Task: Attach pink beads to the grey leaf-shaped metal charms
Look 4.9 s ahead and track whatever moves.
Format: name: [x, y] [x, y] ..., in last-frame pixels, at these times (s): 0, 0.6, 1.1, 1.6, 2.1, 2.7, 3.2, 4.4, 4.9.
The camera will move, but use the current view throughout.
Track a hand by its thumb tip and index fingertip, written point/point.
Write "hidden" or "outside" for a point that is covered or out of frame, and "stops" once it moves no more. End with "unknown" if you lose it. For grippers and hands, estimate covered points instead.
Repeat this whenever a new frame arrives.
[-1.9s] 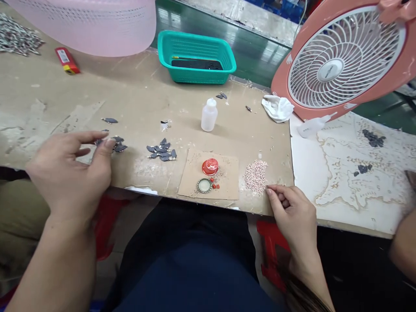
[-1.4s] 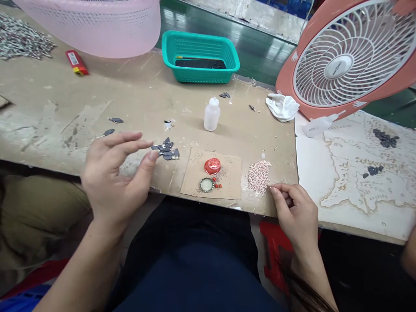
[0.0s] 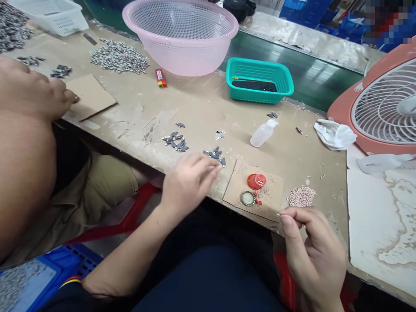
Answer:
grey leaf-shaped metal charm: hidden [204, 158] [211, 169] [228, 184] [263, 219] [262, 224] [262, 223] [266, 222] [268, 223]
tiny pink bead: [279, 214] [262, 182] [261, 183] [282, 193] [272, 223] [265, 224] [265, 224] [269, 223] [273, 224]
left hand: [220, 171]/[220, 171] [200, 159]/[201, 161] [207, 168]/[211, 168] [226, 183]/[225, 184] [263, 219]/[263, 217] [264, 225]/[263, 224] [263, 224]/[263, 223] [266, 221]/[265, 227] [266, 223]/[265, 228]
right hand: [283, 217]/[279, 217] [267, 184]/[265, 187] [267, 183]/[265, 187] [286, 190]/[283, 197] [277, 225]/[274, 226] [268, 227]/[265, 227] [270, 228]/[267, 228] [273, 226]/[269, 226] [273, 227]/[271, 222]

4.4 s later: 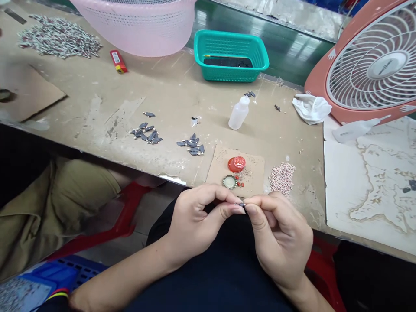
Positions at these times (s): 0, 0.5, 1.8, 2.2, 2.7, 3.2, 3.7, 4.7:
tiny pink bead: hidden hidden hidden hidden hidden [262, 215] [249, 205] [305, 176]
left hand: [241, 204]/[240, 210] [242, 206]/[240, 211] [172, 138]/[166, 121] [213, 160]/[217, 153] [211, 164]/[217, 161] [266, 219]/[266, 222] [243, 198]/[240, 217] [191, 150]/[190, 151]
right hand: [249, 207]/[244, 209] [250, 209]/[246, 204] [296, 183]/[292, 183] [298, 185]/[296, 188] [295, 183]/[295, 187] [265, 218]/[263, 220] [253, 210]/[249, 202] [308, 178]/[307, 179]

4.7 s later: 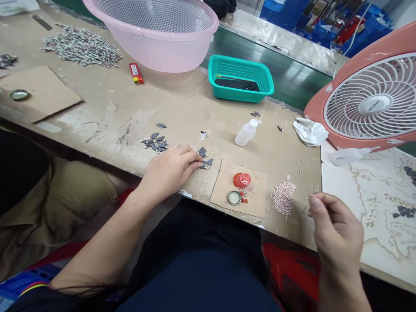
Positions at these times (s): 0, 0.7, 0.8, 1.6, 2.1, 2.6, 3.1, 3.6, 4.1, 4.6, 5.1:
grey leaf-shaped metal charm: [201, 164] [201, 172] [203, 175] [218, 188] [246, 213] [249, 218] [248, 217] [253, 222] [254, 230] [251, 227] [214, 185]
tiny pink bead: [309, 197] [247, 181] [248, 182] [258, 192] [268, 219] [252, 218] [251, 217] [257, 222] [257, 228] [253, 227] hidden
left hand: [201, 163]/[200, 163] [197, 172]/[201, 172] [196, 173]/[201, 172] [214, 189]/[220, 186] [242, 210]/[245, 211] [245, 218]/[250, 220] [246, 217]/[249, 220] [251, 221]/[251, 222] [250, 225]/[253, 233] [247, 226]/[246, 231] [210, 184]/[210, 183]
right hand: [312, 200]/[310, 200] [252, 183]/[250, 185] [251, 183]/[249, 184] [263, 194]/[260, 197] [273, 220]/[270, 221] [256, 220]/[253, 221] [256, 220]/[252, 221] [261, 225]/[260, 226] [262, 233]/[259, 234] [258, 231]/[255, 230] [276, 218]/[273, 210]

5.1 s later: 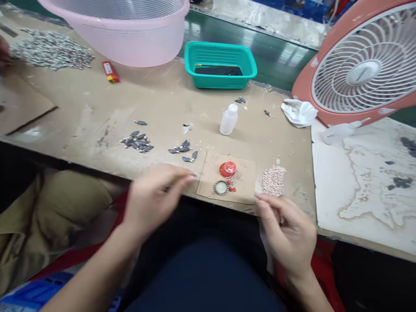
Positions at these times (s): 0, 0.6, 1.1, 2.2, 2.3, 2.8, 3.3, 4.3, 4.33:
grey leaf-shaped metal charm: [174, 151] [174, 151] [174, 151] [174, 151] [174, 151] [174, 150] [175, 149] [185, 180] [188, 182]
tiny pink bead: hidden hidden hidden [235, 210] [233, 209] [242, 192] [234, 174] [243, 179] [243, 181]
left hand: [191, 178]/[191, 177] [157, 147]/[151, 134] [186, 164]/[186, 158] [234, 206]/[230, 221] [231, 205]/[226, 221] [181, 160]/[179, 157] [174, 151]/[171, 153] [184, 179]/[184, 177] [187, 181]/[186, 179]
right hand: [261, 204]/[256, 196] [288, 186]/[285, 183] [289, 187]/[288, 188] [240, 214]/[236, 211] [239, 213]/[234, 211] [245, 194]/[243, 194] [237, 174]/[236, 177] [245, 179]/[246, 183] [246, 180]/[246, 184]

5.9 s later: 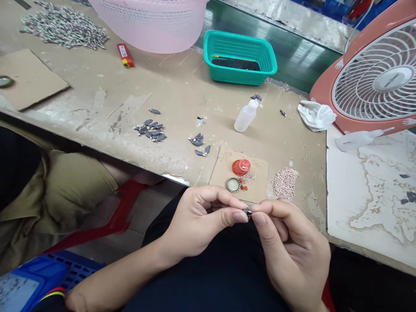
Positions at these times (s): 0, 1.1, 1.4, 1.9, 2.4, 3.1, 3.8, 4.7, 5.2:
grey leaf-shaped metal charm: [199, 153] [199, 153] [199, 153] [199, 153] [199, 153] [199, 153] [199, 153] [201, 157] [190, 155]
tiny pink bead: hidden hidden hidden hidden hidden hidden [249, 211] [262, 188] [248, 170]
left hand: [250, 217]/[249, 211] [248, 213]/[246, 221] [248, 213]/[246, 219] [232, 191]/[232, 193] unknown
right hand: [253, 214]/[251, 214] [255, 217]/[250, 218] [255, 216]/[252, 213] [261, 206]/[258, 199] [298, 187]/[295, 183] [299, 198]/[296, 196] [252, 215]/[249, 213] [266, 193]/[263, 191] [252, 172]/[250, 175]

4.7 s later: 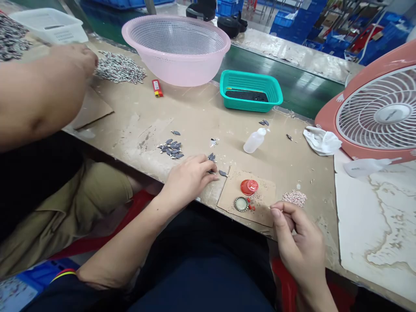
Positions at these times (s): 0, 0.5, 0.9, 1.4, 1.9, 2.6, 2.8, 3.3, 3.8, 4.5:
grey leaf-shaped metal charm: [214, 173] [205, 172] [202, 171] [205, 173] [205, 182] [213, 185] [219, 191] [213, 192] [236, 204] [266, 226]
tiny pink bead: [270, 207] [257, 188] [252, 186] [282, 195] [290, 196] [276, 197] [260, 191] [253, 187] [278, 196] [270, 228]
left hand: [217, 174]/[215, 174] [205, 166]/[205, 170] [199, 163]/[200, 168] [207, 164]/[205, 170] [214, 172]/[208, 178] [214, 183]/[215, 180] [217, 191]/[218, 190] [215, 189]/[213, 192] [236, 205]/[232, 203] [266, 232]/[265, 223]
right hand: [274, 212]/[272, 210] [261, 191]/[259, 193] [257, 189]/[255, 190] [285, 192]/[279, 198] [290, 200]/[288, 204] [280, 201]/[276, 201] [264, 193]/[262, 194] [257, 188]/[259, 190] [280, 194]/[276, 198] [273, 231]/[271, 229]

